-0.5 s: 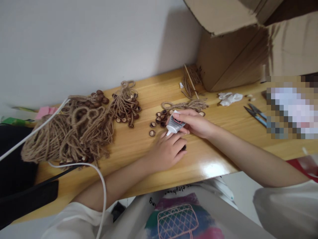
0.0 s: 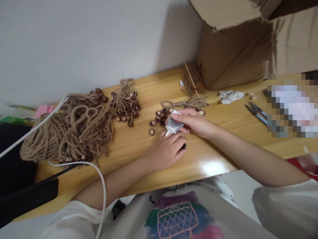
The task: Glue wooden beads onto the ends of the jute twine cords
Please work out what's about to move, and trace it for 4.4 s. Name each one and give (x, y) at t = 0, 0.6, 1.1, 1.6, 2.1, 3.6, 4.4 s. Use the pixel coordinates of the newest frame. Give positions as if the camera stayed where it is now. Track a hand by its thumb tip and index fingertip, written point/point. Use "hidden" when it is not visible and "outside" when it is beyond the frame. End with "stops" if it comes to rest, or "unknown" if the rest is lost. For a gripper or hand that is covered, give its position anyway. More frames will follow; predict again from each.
right hand: (171, 115)/(178, 126) (169, 121)/(172, 130) (168, 123)/(177, 130) (168, 122)/(177, 131) (169, 121)/(177, 130) (170, 123)/(178, 130) (170, 123)/(177, 130)

